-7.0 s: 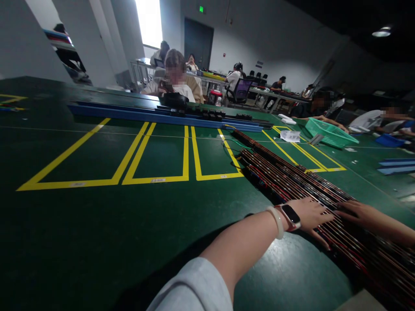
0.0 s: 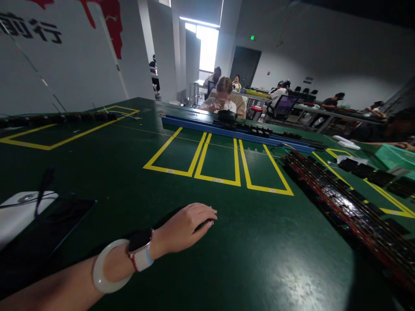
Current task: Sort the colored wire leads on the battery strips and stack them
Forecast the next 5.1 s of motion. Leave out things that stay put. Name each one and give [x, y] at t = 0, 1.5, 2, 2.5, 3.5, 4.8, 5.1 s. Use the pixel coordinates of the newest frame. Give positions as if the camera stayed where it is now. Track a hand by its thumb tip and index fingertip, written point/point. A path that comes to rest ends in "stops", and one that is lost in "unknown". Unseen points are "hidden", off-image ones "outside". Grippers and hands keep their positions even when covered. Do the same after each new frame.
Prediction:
black battery strip with colored wire leads: hidden [177, 190] [177, 190] [177, 190] [180, 187] [175, 180] [174, 179]
left hand: [209, 226]/[219, 220] [217, 239]/[222, 237] [216, 236]/[223, 235] [217, 239]/[224, 238] [197, 198]/[203, 184] [202, 197]/[203, 189] [245, 225]/[247, 218]

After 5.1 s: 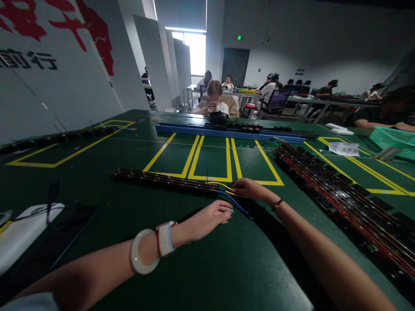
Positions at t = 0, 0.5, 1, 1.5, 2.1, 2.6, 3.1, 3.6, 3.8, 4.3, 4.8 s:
left hand: [230, 215]/[234, 209] [231, 192]/[234, 189] [226, 189]/[230, 193] [224, 189]/[227, 191] [223, 190]/[229, 191] [229, 204]/[229, 193] [226, 194]/[230, 203] [214, 206]/[204, 215] [217, 206]/[209, 210] [236, 242]/[230, 242] [226, 221]/[218, 220]
right hand: [231, 191]/[231, 193] [235, 183]/[235, 184] [220, 165]/[221, 166] [229, 172]/[229, 171] [237, 187]/[236, 185] [185, 183]/[183, 181] [238, 181]/[234, 180] [234, 183]/[230, 180] [233, 182]/[229, 178] [200, 192]/[200, 189] [243, 173]/[241, 172]

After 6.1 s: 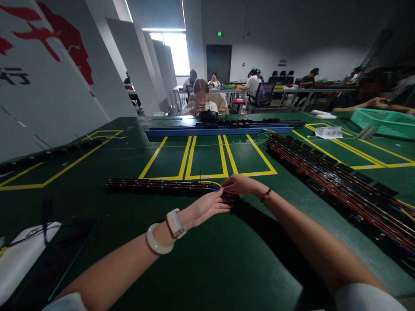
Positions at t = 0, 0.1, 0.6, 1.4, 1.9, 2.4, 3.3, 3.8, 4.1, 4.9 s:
black battery strip with colored wire leads: [164, 187] [164, 187] [161, 186] [159, 186] stops
left hand: [224, 191]/[231, 196] [223, 187]/[232, 190] [223, 189]/[229, 190] [221, 189]/[228, 194] [219, 186]/[225, 191] [217, 186]/[227, 190] [223, 192]/[228, 193] [218, 196]/[212, 209] [212, 199]/[205, 210] [239, 241]/[234, 239]
right hand: [221, 190]/[224, 196] [222, 189]/[225, 195] [223, 191]/[225, 197] [217, 169]/[219, 170] [218, 177]/[219, 175] [234, 190]/[230, 189] [198, 174]/[195, 173] [223, 182]/[221, 180] [224, 183]/[221, 181] [188, 190]/[190, 188]

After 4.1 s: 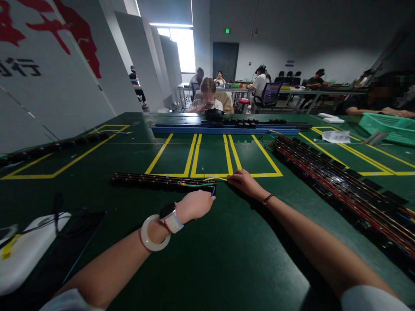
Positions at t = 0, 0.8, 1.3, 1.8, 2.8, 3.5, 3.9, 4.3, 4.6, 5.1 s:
left hand: [219, 198]/[211, 209] [245, 241]/[240, 239] [246, 242]/[240, 240] [223, 203]/[213, 204] [225, 190]/[232, 191] [223, 189]/[226, 192] [221, 188]/[229, 192] [222, 188]/[229, 192] [223, 188]/[229, 189] [224, 193]/[229, 191]
right hand: [230, 182]/[227, 181] [195, 188]/[196, 186] [241, 159]/[242, 160] [225, 184]/[221, 179] [223, 193]/[225, 196] [228, 194]/[234, 199] [229, 181]/[229, 182] [226, 179]/[225, 178] [236, 188]/[235, 188] [236, 180]/[235, 178]

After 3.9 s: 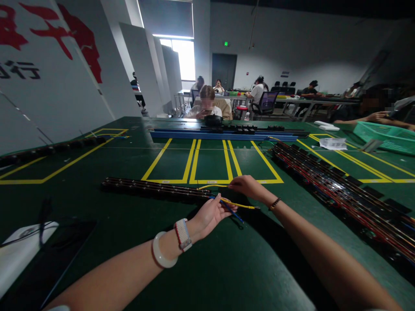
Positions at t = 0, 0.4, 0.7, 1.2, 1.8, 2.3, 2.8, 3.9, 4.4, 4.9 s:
left hand: [222, 195]/[230, 200] [222, 195]/[230, 199] [223, 195]/[230, 196] [224, 200]/[230, 198] [226, 200]/[231, 198] [222, 198]/[227, 209] [211, 208]/[205, 215] [194, 193]/[199, 189] [196, 193]/[196, 193] [235, 229]/[244, 234]
right hand: [230, 187]/[230, 189] [226, 186]/[225, 184] [237, 195]/[236, 195] [238, 187]/[236, 184] [182, 191]/[180, 187] [224, 182]/[222, 182] [220, 188]/[220, 188] [220, 190]/[221, 190] [219, 189]/[221, 190] [221, 191]/[222, 195]

